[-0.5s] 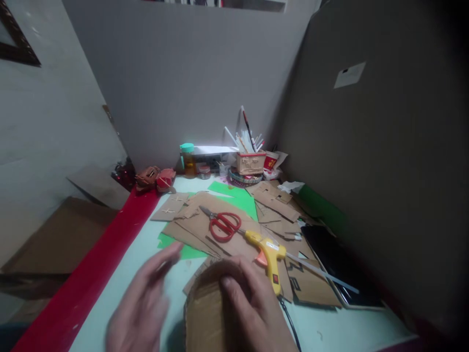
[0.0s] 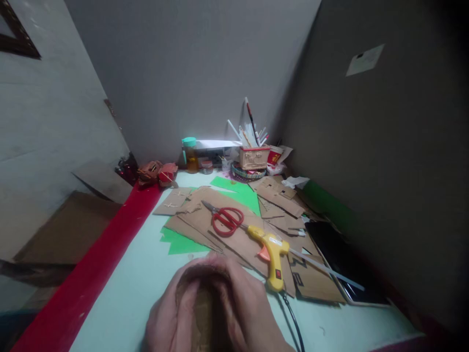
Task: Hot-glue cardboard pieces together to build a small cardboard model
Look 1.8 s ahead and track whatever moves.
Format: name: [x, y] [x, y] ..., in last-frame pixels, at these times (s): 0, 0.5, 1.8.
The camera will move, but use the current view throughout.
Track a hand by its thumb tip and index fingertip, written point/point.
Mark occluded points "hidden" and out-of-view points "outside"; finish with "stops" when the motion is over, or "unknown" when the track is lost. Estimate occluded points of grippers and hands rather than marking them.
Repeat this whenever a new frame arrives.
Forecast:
curved brown cardboard model: [207, 315] [202, 306] [207, 330]
left hand: [196, 274]/[202, 264] [195, 272]/[194, 265] [207, 271]/[211, 254]
right hand: [217, 280]/[198, 273] [208, 284]/[196, 271] [219, 287]/[210, 299]

